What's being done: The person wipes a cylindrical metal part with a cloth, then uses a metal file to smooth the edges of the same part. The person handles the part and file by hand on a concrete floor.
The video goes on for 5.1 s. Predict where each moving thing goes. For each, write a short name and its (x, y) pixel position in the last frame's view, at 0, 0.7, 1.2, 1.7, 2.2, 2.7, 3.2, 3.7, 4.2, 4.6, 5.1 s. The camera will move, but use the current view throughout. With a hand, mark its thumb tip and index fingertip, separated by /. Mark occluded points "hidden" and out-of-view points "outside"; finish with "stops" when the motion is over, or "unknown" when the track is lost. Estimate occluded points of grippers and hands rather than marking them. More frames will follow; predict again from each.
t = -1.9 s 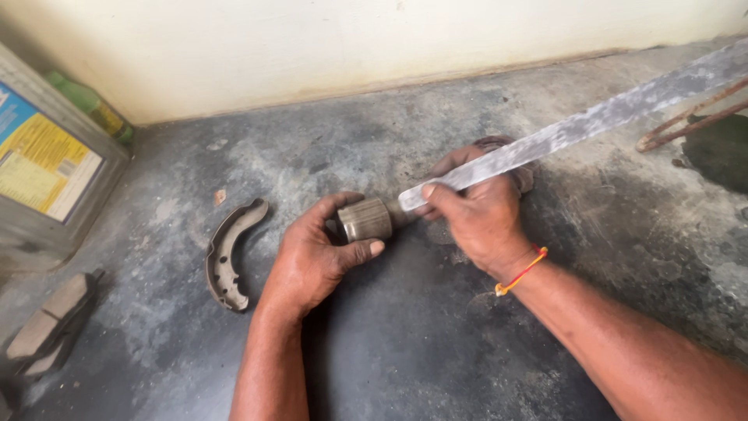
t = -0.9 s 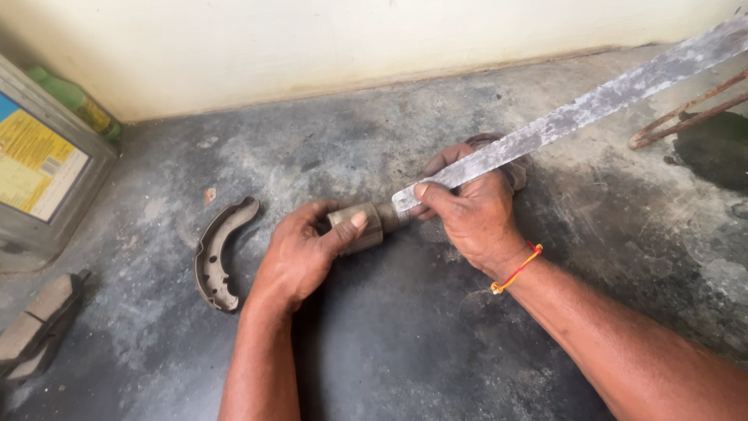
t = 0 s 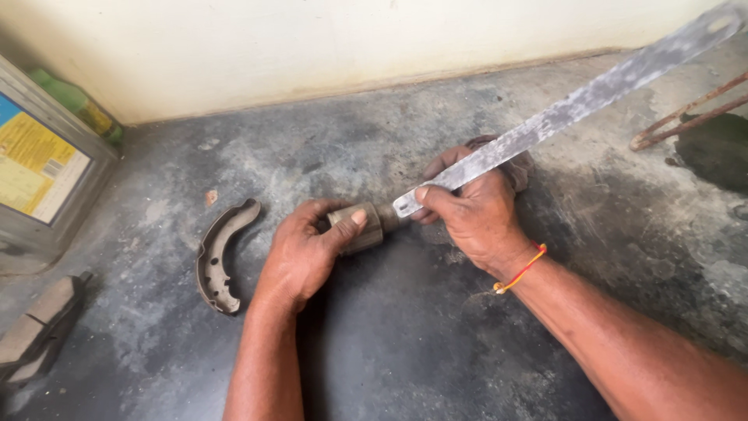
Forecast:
long flat metal file blade: (563, 115) (565, 123) (467, 112) (402, 196) (400, 200) (397, 196) (403, 214) (410, 225) (406, 226) (411, 236) (403, 213)
left hand: (364, 217)/(342, 209) (371, 232)/(354, 204) (383, 245)/(356, 211) (390, 259)/(360, 204) (383, 228)/(358, 205) (365, 199)/(349, 201) (359, 194)/(338, 202) (399, 246)/(360, 200) (381, 219)/(357, 201) (377, 209)/(360, 202) (373, 210)/(365, 208)
right hand: (421, 190)/(428, 174) (420, 186)/(428, 174) (444, 205)/(431, 200) (415, 238)/(405, 164) (412, 238)/(402, 170) (411, 236)/(403, 176) (409, 253)/(403, 178) (426, 265)/(409, 191) (416, 262)/(409, 191) (417, 279)/(416, 204) (408, 244)/(405, 180)

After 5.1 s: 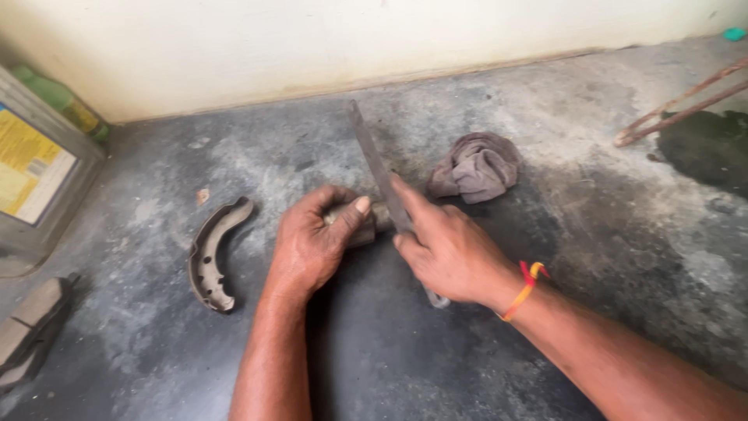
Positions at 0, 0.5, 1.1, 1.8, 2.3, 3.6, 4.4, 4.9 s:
long flat metal file blade: (396, 206) (400, 205) (399, 228) (392, 203) (397, 218) (393, 200) stops
left hand: (367, 203)/(359, 202) (374, 235)/(357, 202) (355, 195)/(345, 193) (351, 187)/(342, 188) (377, 225)/(350, 191) (368, 206)/(341, 186) (361, 207)/(348, 201) (361, 205)/(346, 201)
right hand: (402, 237)/(398, 174) (405, 243)/(405, 175) (410, 274)/(410, 202) (399, 241)/(400, 174) (409, 262)/(410, 199) (401, 239)/(403, 177) (398, 239)/(401, 168) (396, 236)/(401, 167)

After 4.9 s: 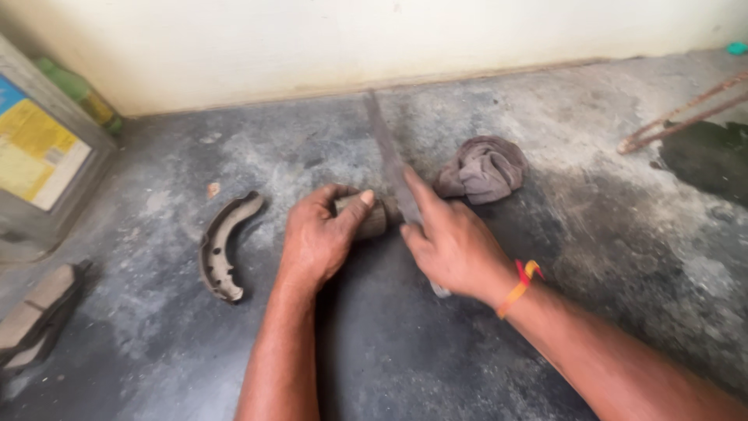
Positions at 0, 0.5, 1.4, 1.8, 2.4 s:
long flat metal file blade: (404, 194) (401, 179) (404, 184) stops
left hand: (370, 196)/(354, 193) (379, 199)/(353, 176) (380, 198)/(361, 190) (375, 187)/(355, 190) (390, 214)/(370, 191)

